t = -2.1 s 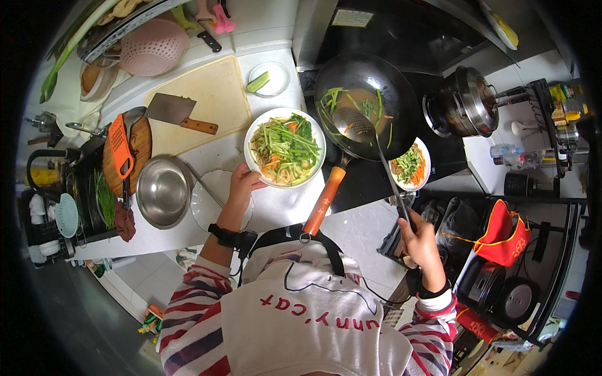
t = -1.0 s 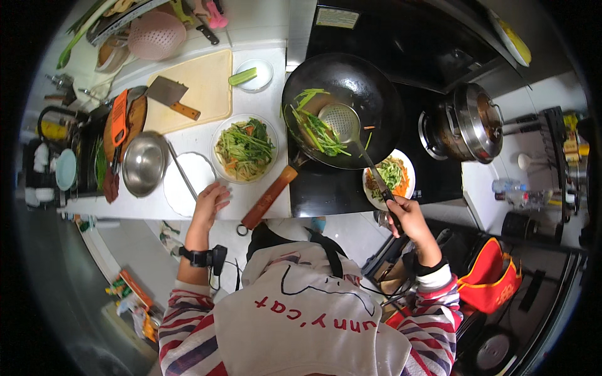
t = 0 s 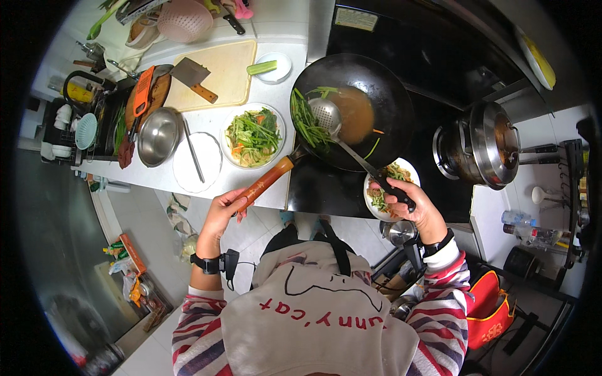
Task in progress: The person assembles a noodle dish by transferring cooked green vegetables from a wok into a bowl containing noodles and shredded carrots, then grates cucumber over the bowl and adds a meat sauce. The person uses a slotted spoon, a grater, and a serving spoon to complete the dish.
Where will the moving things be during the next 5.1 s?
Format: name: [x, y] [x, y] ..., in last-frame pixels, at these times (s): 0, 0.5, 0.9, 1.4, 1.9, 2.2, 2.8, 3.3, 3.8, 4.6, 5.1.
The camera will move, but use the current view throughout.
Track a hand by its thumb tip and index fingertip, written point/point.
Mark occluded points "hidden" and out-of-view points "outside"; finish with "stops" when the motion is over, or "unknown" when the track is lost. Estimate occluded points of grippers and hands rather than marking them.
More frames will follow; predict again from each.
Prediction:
metal slotted spoon with black handle: [348, 150] [368, 150] [401, 158] [415, 163] [424, 144] [434, 130] [411, 141] [394, 117] [369, 146] [382, 134] [376, 156]
white bowl of noodles with shredded carrots and cucumber: [391, 188] [391, 188] [391, 188] [388, 194] [335, 208] [316, 157] [319, 140] [301, 183] [292, 216] [295, 218] [297, 214]
bunch of cooked green vegetables: [309, 122] [328, 110] [363, 104] [369, 103] [373, 75] [377, 48] [319, 138] [294, 185] [285, 219] [288, 220] [290, 217]
left hand: [244, 198]/[249, 189] [234, 191]/[250, 190] [354, 205]/[352, 196] [365, 204]/[363, 196] [300, 217]/[298, 207] [290, 177]/[287, 170] [291, 156]/[292, 153] [265, 199]/[268, 187] [260, 232]/[263, 218] [263, 232]/[265, 220] [266, 229]/[269, 216]
right hand: [391, 178]/[374, 185] [410, 184]/[388, 186] [438, 187]/[414, 188] [449, 191]/[426, 192] [476, 196]/[445, 195] [493, 210]/[459, 206] [425, 244]/[429, 223] [404, 165]/[403, 172] [396, 186]/[400, 171] [413, 181]/[416, 160] [420, 201]/[421, 180]

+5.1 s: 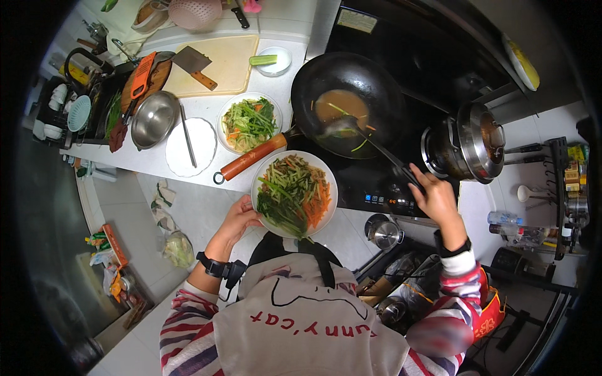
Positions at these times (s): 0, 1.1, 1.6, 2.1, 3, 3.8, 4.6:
metal slotted spoon with black handle: [371, 143] [395, 122] [377, 124] [371, 147] [377, 157] [385, 133] [378, 162]
white bowl of noodles with shredded carrots and cucumber: [293, 194] [296, 194] [297, 193] [299, 191] [296, 181] [304, 184] [307, 183]
bunch of cooked green vegetables: [281, 207] [284, 207] [285, 207] [287, 204] [287, 194] [295, 197] [297, 196]
left hand: [259, 213]/[261, 201] [262, 214]/[264, 201] [263, 213]/[265, 202] [264, 214]/[267, 199] [267, 206]/[269, 194] [276, 208]/[277, 197] [278, 208]/[280, 196]
right hand: [412, 186]/[413, 165] [419, 169]/[425, 154] [406, 162]/[404, 162] [414, 175]/[408, 180] [427, 215]/[418, 208] [410, 185]/[415, 177] [423, 226]/[419, 212]

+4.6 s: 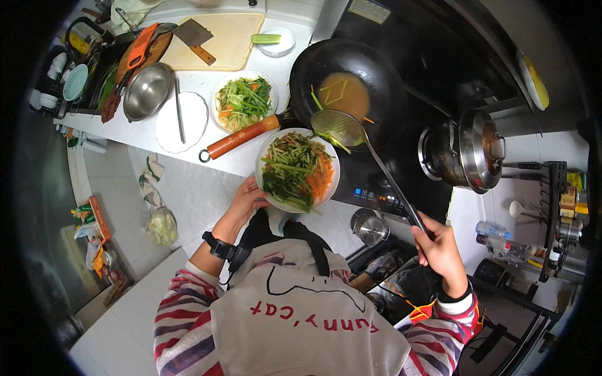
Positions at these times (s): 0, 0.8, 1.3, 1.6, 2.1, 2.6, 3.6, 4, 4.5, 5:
metal slotted spoon with black handle: [373, 156] [395, 136] [368, 151] [366, 164] [392, 106] [363, 124] [367, 154] [347, 170] [399, 104] [370, 121]
white bowl of noodles with shredded carrots and cucumber: [297, 170] [296, 172] [296, 169] [297, 169] [294, 170] [289, 170] [294, 170] [293, 172] [290, 173] [285, 173]
left hand: [265, 192]/[267, 180] [263, 197]/[267, 182] [264, 192]/[268, 178] [265, 191]/[267, 179] [260, 192]/[264, 179] [256, 194]/[260, 179] [261, 192]/[264, 181] [261, 195]/[264, 182] [256, 196]/[259, 180] [251, 196]/[255, 183]
right hand: [414, 230]/[410, 213] [412, 188]/[412, 182] [404, 207]/[398, 214] [412, 234]/[403, 231] [401, 168]/[404, 159] [376, 166]/[373, 176] [406, 223]/[398, 228] [390, 242]/[397, 220] [407, 158]/[410, 152] [386, 163]/[383, 173]

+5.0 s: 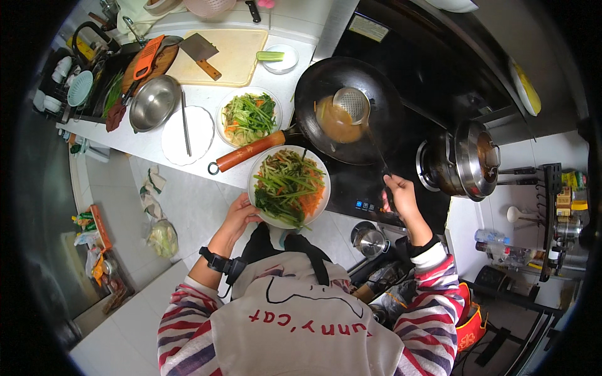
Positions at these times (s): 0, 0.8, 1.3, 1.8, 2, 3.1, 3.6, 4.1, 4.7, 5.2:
metal slotted spoon with black handle: [370, 136] [347, 119] [352, 152] [368, 167] [377, 152] [347, 139] [363, 182] [360, 192] [401, 218] [424, 221]
white bowl of noodles with shredded carrots and cucumber: [289, 186] [284, 185] [288, 182] [297, 183] [297, 185] [297, 181] [295, 179] [301, 186] [352, 203] [390, 200]
bunch of cooked green vegetables: [278, 198] [274, 196] [278, 192] [286, 194] [286, 195] [286, 191] [285, 190] [290, 196] [341, 210] [382, 202]
left hand: [256, 208]/[260, 196] [253, 207]/[257, 191] [257, 201]/[262, 189] [266, 202]/[269, 190] [265, 204]/[269, 191] [266, 199]/[268, 191] [264, 199]/[267, 189] [268, 204]/[272, 191] [316, 211]/[320, 201] [368, 203]/[364, 196]
right hand: [386, 176]/[383, 185] [356, 173]/[358, 169] [374, 213]/[374, 203] [407, 244]/[410, 226] [399, 219]/[405, 206] [368, 198]/[370, 188] [406, 248]/[403, 235] [400, 256]/[404, 237] [417, 281]/[423, 266] [421, 283]/[415, 278]

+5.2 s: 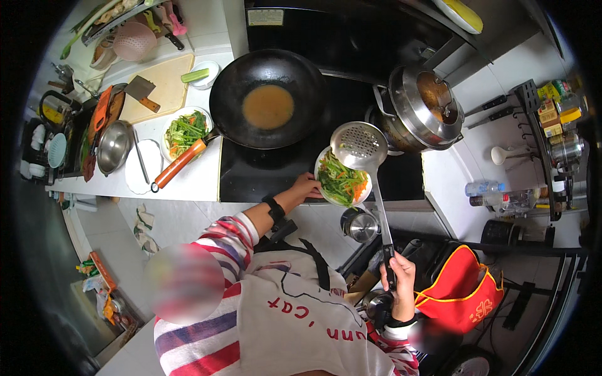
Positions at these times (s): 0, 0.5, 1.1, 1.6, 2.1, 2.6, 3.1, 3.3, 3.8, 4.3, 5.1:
metal slotted spoon with black handle: [376, 188] [306, 106] [222, 122] [83, 181] [59, 179] [73, 159] hidden hidden hidden hidden hidden
left hand: [322, 186]/[319, 180] [280, 190]/[285, 182] [153, 213]/[164, 199] [91, 206]/[99, 207] [67, 189]/[70, 195] [77, 169]/[77, 172] [75, 166]/[72, 168] [73, 154]/[73, 155] [112, 145]/[119, 144] [162, 172]/[173, 170] [164, 164]/[174, 157]
right hand: [392, 258]/[384, 254] [328, 182]/[336, 167] [222, 200]/[222, 188] [99, 223]/[96, 196] [104, 180]/[108, 169] [93, 183]/[102, 173] [108, 202]/[121, 195] [126, 221]/[139, 213] [193, 192]/[216, 161] outside outside

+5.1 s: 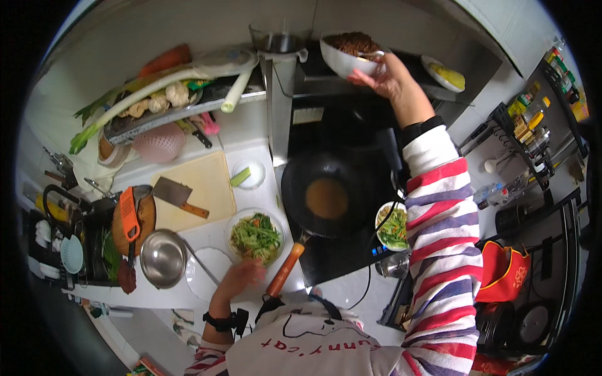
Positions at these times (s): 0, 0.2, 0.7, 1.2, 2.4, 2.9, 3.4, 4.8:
black wok with wooden handle: [326, 194] [326, 194] [326, 194] [326, 194] [341, 186] [332, 189] stops
white bowl of meat sauce: [353, 54] [366, 63] [427, 156] [372, 266] [202, 241] [204, 241] [195, 247] [231, 254]
white serving spoon: [373, 55] [389, 66] [461, 183] [398, 289] [216, 261] [218, 260] [211, 263] [223, 266]
left hand: [257, 271]/[260, 262] [249, 270]/[252, 259] [265, 267]/[266, 253] [342, 295]/[341, 272] [179, 264]/[188, 244] [181, 265]/[189, 246] [176, 268]/[183, 251] [212, 276]/[218, 257]
right hand: [373, 53]/[365, 57] [390, 65]/[379, 70] [465, 175]/[441, 171] [401, 288]/[391, 271] [364, 284]/[367, 289] [297, 251]/[304, 246] [284, 203]/[290, 202] [236, 283]/[233, 275]

